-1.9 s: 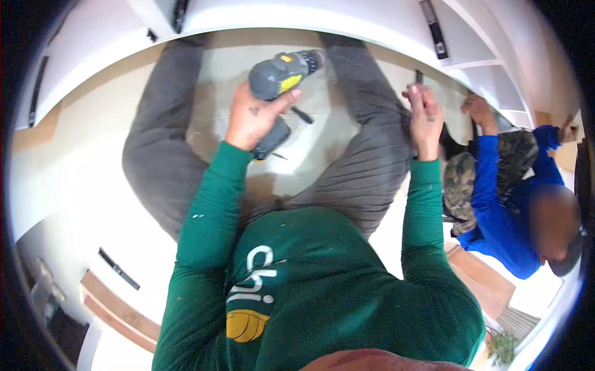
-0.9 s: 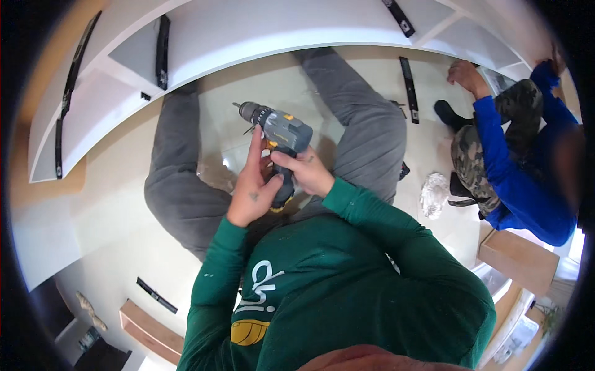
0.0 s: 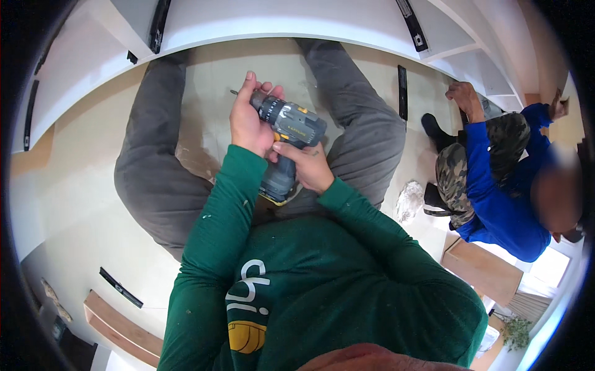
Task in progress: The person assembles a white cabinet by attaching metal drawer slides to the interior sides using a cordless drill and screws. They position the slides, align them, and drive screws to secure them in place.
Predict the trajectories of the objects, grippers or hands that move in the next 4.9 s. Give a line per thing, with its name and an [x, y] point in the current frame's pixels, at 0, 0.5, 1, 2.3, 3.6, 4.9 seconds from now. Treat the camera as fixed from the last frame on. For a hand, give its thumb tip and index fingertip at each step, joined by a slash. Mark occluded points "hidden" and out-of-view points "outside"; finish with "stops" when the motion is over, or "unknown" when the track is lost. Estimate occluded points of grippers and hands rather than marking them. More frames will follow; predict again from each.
grey and yellow cordless drill: [289, 139] [291, 139] [291, 139] [293, 107] [279, 89] [294, 134]
metal screwdriver bit: [234, 92] [243, 91] [243, 92] [248, 72] hidden hidden
left hand: [248, 75]/[258, 86] [266, 78]/[267, 90] [267, 79]/[268, 90] [260, 68]/[275, 69] [233, 64]/[246, 61] [223, 98]/[213, 87]
right hand: [278, 145]/[277, 133] [277, 149]/[279, 137] [279, 150]/[278, 142] [280, 110]/[279, 106] [263, 89]/[257, 92] [307, 118]/[294, 116]

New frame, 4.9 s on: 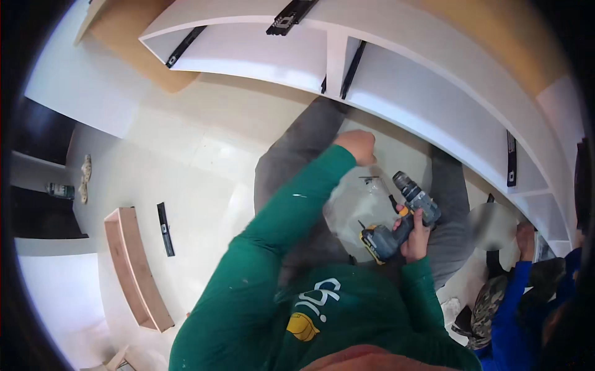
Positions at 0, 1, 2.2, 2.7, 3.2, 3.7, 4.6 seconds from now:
grey and yellow cordless drill: [405, 215] [432, 218] [434, 222] [435, 219] [435, 219] [433, 219] [422, 225]
thin twist drill bit: [368, 177] hidden [412, 156] [411, 153] [409, 153] [409, 155] [409, 163]
left hand: [372, 162]/[366, 148] [348, 169]/[348, 166] [422, 163]/[429, 164] [419, 156]/[431, 164] [418, 158]/[429, 166] [418, 159]/[429, 168] [435, 180]/[432, 186]
right hand: [421, 208]/[411, 202] [457, 218]/[433, 201] [437, 225]/[427, 206] [419, 223]/[422, 209] [415, 223]/[420, 214] [412, 225]/[418, 215] [408, 228]/[430, 207]

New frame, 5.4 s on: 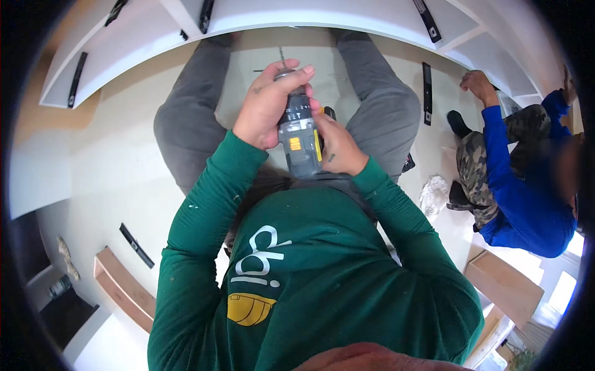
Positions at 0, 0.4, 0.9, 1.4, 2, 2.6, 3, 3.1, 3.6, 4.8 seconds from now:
grey and yellow cordless drill: [299, 134] [343, 124] [408, 55] [392, 13] [374, 10] outside outside outside outside hidden
thin twist drill bit: [282, 57] [344, 41] hidden hidden hidden hidden hidden hidden hidden hidden
left hand: [306, 67]/[302, 69] [125, 120]/[126, 76] [126, 160]/[113, 168] [137, 189]/[125, 200] [137, 191]/[125, 201] stops
right hand: [305, 158]/[300, 114] [324, 164]/[338, 121] [395, 77]/[418, 56] [377, 23]/[410, 24] [358, 18]/[394, 19] [381, 6]/[406, 10] [395, 5]/[416, 8] [396, 3]/[417, 2] [393, 2]/outside outside

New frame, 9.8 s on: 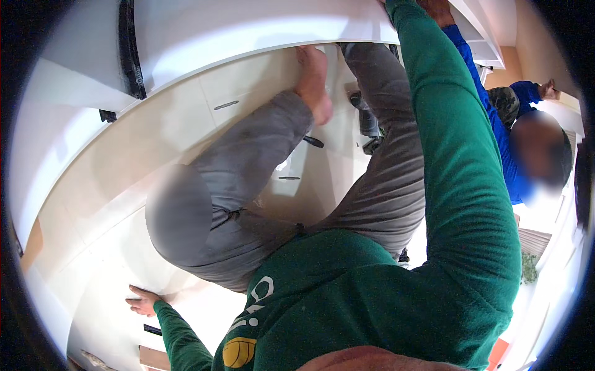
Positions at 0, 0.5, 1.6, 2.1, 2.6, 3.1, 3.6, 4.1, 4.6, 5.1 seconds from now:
grey and yellow cordless drill: hidden hidden [407, 151] [414, 203] [396, 230] [360, 250] [383, 161] [378, 150] [374, 153] [369, 156]
metal screwdriver bit: [226, 105] [226, 105] [226, 105] [226, 105] [226, 105] [226, 105] [226, 105] [226, 99] [373, 141] [386, 157]
thin twist drill bit: hidden hidden [357, 92] [361, 169] [358, 194] [282, 230] [202, 119] [215, 130] [237, 149] [237, 149]
left hand: [130, 287]/[126, 301] [130, 287]/[126, 302] [107, 289]/[98, 287] [424, 192]/[429, 179] [411, 205]/[403, 218] [320, 247]/[349, 237] [215, 128]/[198, 136] [214, 102]/[206, 95] [327, 112]/[326, 102] [342, 119]/[337, 111]
right hand: outside outside [395, 158]/[389, 144] [388, 210]/[388, 187] [368, 229]/[393, 200] [351, 253]/[363, 227] [376, 183]/[376, 151] [408, 141]/[368, 124] [407, 143]/[357, 128] [402, 146]/[353, 136]

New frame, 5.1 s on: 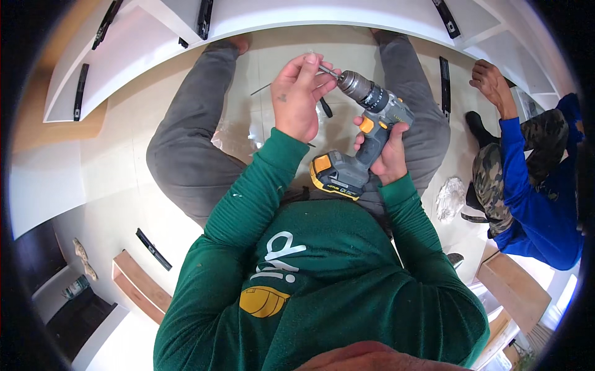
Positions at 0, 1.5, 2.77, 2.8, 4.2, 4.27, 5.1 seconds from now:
grey and yellow cordless drill: [374, 130] [366, 135] [368, 126] [368, 126] [350, 127] [349, 128] [356, 137]
metal screwdriver bit: [328, 71] hidden [285, 76] [286, 72] hidden hidden [313, 73]
left hand: [311, 56]/[319, 58] [352, 83]/[351, 84] [282, 61]/[300, 57] [281, 60]/[300, 55] [298, 70]/[314, 74] [299, 70]/[315, 74] [344, 80]/[344, 77]
right hand: [408, 124]/[363, 110] [360, 140]/[354, 130] [401, 120]/[353, 113] [403, 121]/[355, 112] [336, 144]/[345, 116] [336, 143]/[346, 113] [341, 139]/[361, 109]

